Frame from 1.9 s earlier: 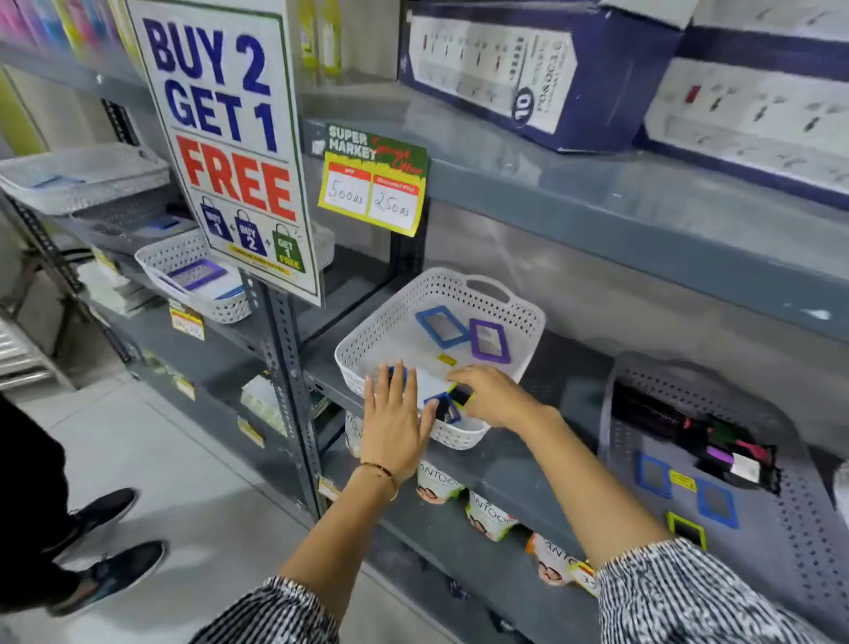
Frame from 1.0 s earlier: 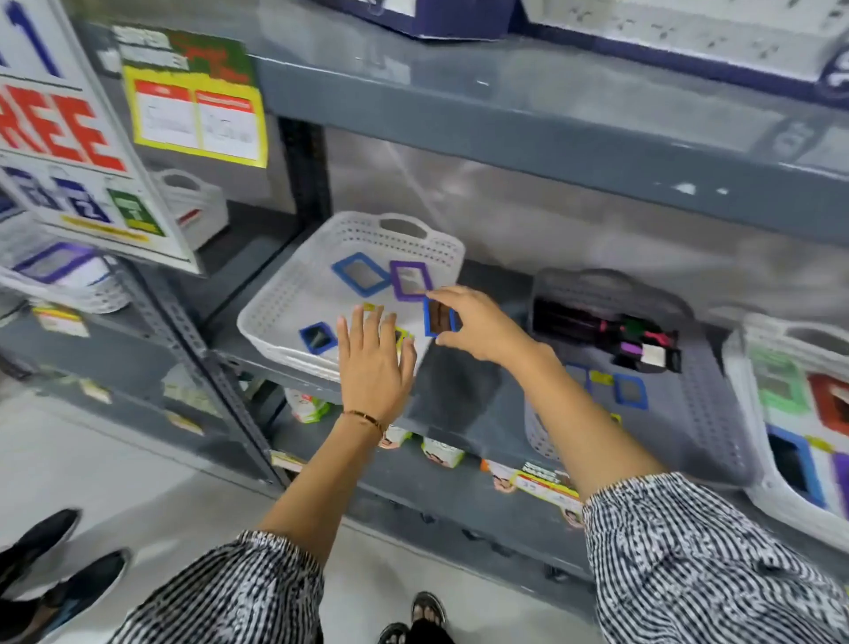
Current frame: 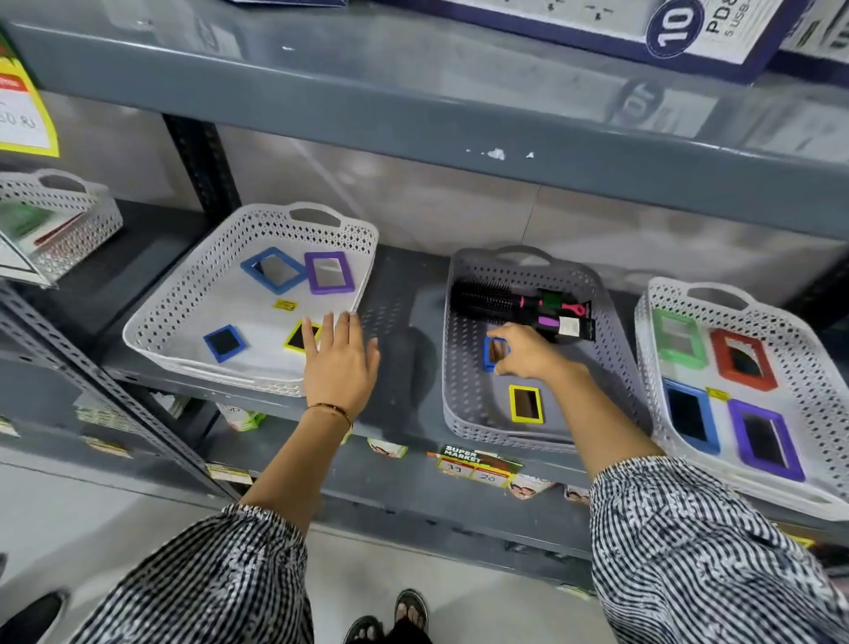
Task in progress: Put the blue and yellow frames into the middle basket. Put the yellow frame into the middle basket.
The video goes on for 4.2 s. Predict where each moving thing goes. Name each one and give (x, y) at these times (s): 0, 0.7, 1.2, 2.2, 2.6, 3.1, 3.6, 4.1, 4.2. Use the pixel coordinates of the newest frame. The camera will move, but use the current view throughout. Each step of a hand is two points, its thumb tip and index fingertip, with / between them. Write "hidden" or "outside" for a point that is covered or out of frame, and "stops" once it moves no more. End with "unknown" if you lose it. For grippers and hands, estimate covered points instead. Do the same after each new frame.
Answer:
small blue frame: (224, 343) (224, 343) (222, 341) (378, 282) (540, 341) (551, 360) stops
left hand: (373, 339)/(349, 315) (301, 325)/(269, 307) (244, 344)/(213, 330) (344, 314)/(311, 297) (396, 324)/(362, 299) (394, 335)/(363, 312) (329, 322)/(292, 304) (305, 333)/(268, 318) (306, 334)/(270, 319)
right hand: (500, 373)/(491, 345) (383, 289)/(369, 263) (251, 346)/(221, 320) (388, 303)/(385, 259) (547, 361)/(551, 322) (561, 377)/(558, 338) (389, 297)/(385, 273) (308, 345)/(315, 330) (307, 343)/(315, 333)

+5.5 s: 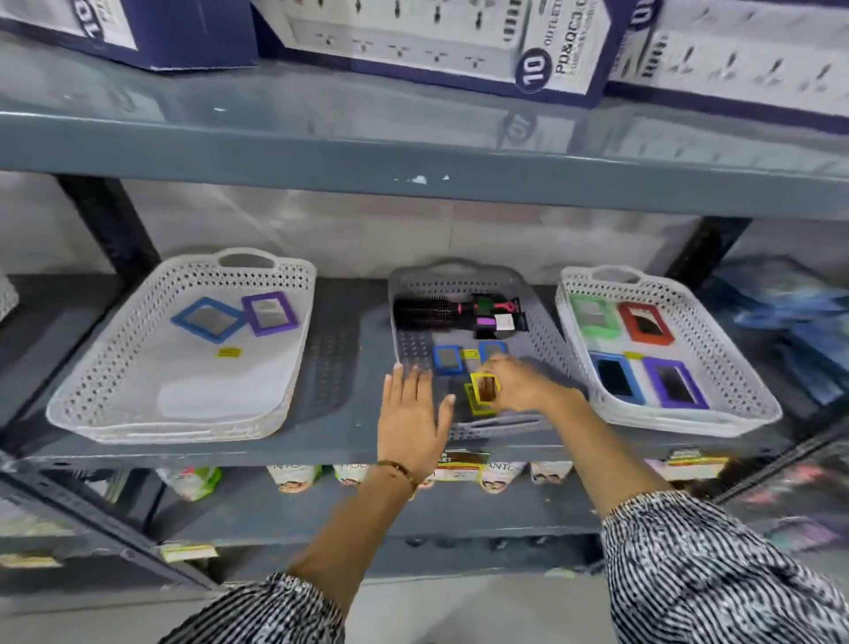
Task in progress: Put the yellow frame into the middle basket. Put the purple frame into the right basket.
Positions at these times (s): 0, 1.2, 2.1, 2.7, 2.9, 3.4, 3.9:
purple frame: (269, 312) (269, 312) (258, 304) (263, 296) (270, 273) (535, 297) (666, 356)
left hand: (446, 393)/(424, 366) (442, 392)/(421, 365) (226, 355)/(181, 345) (234, 356)/(195, 346) (238, 355)/(205, 343) (521, 364)/(496, 338) (612, 375)/(581, 349)
right hand: (491, 405)/(479, 381) (489, 409)/(470, 374) (236, 314)/(261, 301) (244, 315)/(278, 277) (259, 301)/(294, 255) (518, 319)/(566, 296) (657, 367)/(702, 358)

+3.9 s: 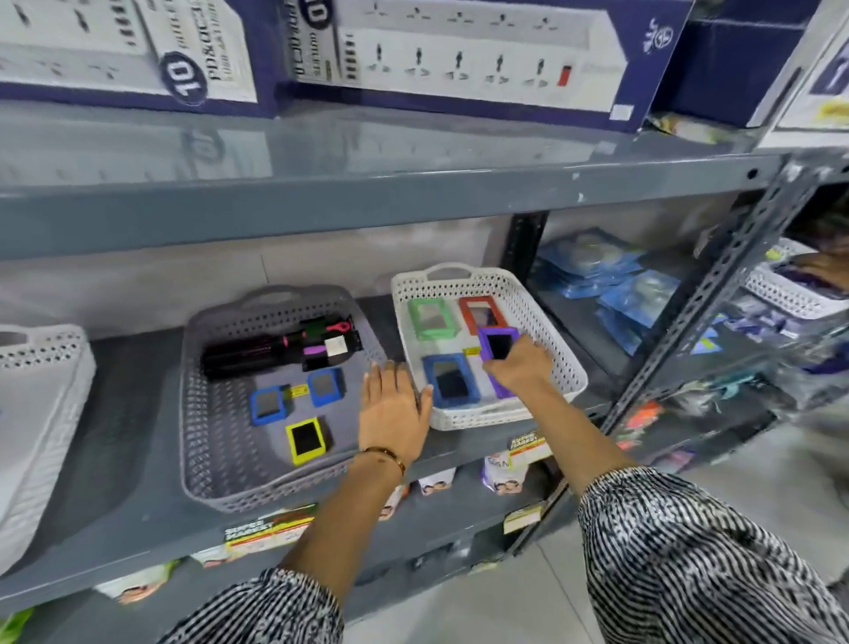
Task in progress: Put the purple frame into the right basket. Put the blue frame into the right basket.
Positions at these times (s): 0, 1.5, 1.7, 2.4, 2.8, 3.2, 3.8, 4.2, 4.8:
purple frame: (499, 345) (512, 369) stops
large blue frame: outside outside outside outside outside (48, 336) (452, 339) (445, 371) (444, 371)
left hand: (425, 385)/(398, 363) (324, 364)/(294, 350) (111, 410)/(70, 404) outside outside (11, 441)/outside (409, 377)/(380, 356) (415, 389)/(385, 370) (416, 388)/(388, 371)
right hand: (480, 362)/(521, 343) (378, 321)/(391, 297) (188, 346)/(200, 318) outside outside (53, 373)/(95, 345) (439, 356)/(469, 359) (432, 374)/(462, 371) (429, 388)/(456, 383)

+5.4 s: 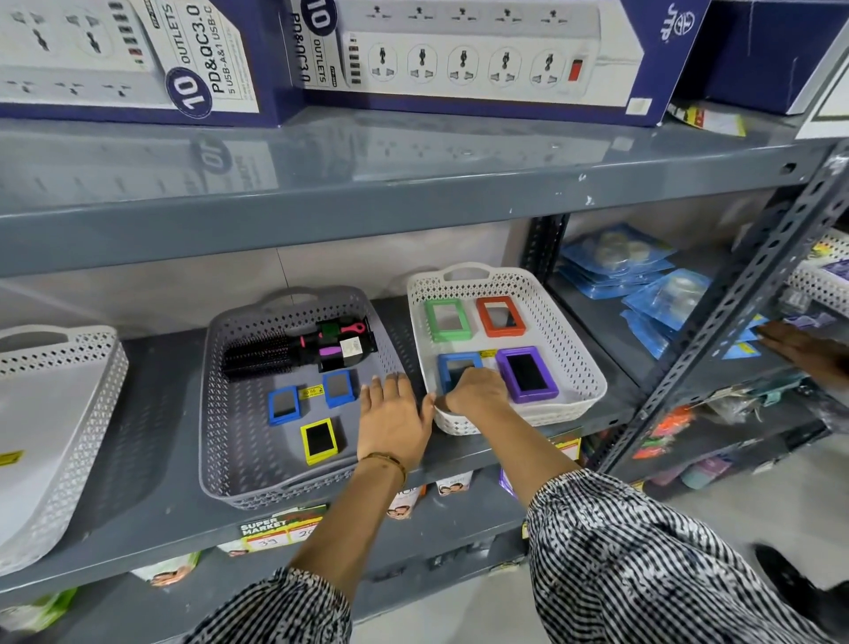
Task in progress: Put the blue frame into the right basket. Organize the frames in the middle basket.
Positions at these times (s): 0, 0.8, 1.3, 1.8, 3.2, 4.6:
small yellow frame: (318, 440) (318, 440) (318, 440) (318, 440) (307, 445) (303, 447)
left hand: (429, 392)/(401, 373) (428, 393)/(401, 376) (428, 393)/(401, 377) (428, 392)/(401, 376) (249, 433)/(228, 422) (249, 433)/(229, 420)
right hand: (437, 395)/(471, 388) (497, 383)/(551, 357) (499, 388)/(540, 365) (497, 387)/(544, 365) (325, 454)/(295, 419) (344, 407)/(314, 366)

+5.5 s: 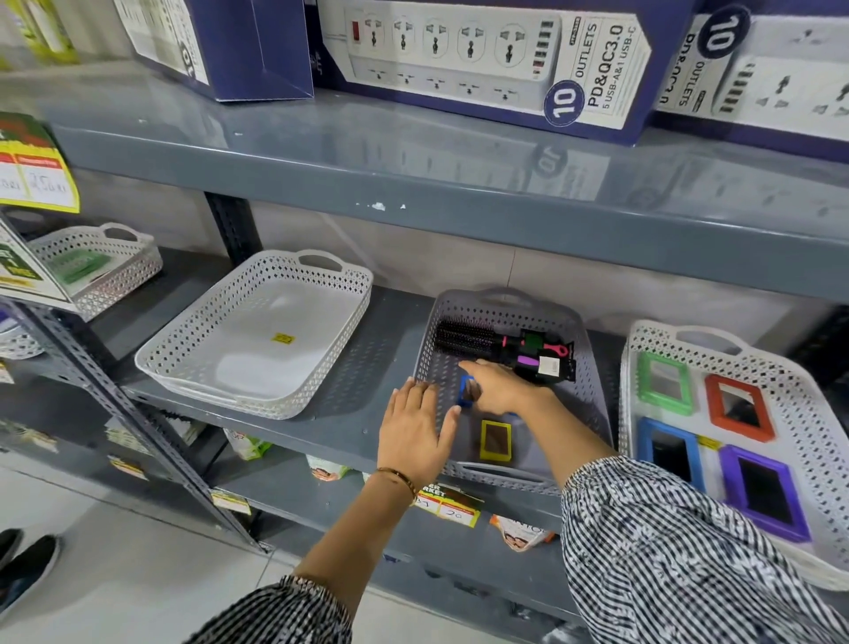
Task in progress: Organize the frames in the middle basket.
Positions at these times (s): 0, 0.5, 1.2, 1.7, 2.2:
small blue frame: (466, 388) (465, 390) (476, 406) stops
left hand: (453, 405)/(433, 384) (454, 405)/(434, 384) (526, 450)/(520, 426) (519, 479)/(541, 476) (499, 473)/(524, 468)
right hand: (472, 404)/(458, 372) (461, 414)/(457, 358) (618, 444)/(614, 409) (710, 536)/(691, 508) (739, 542)/(708, 510)

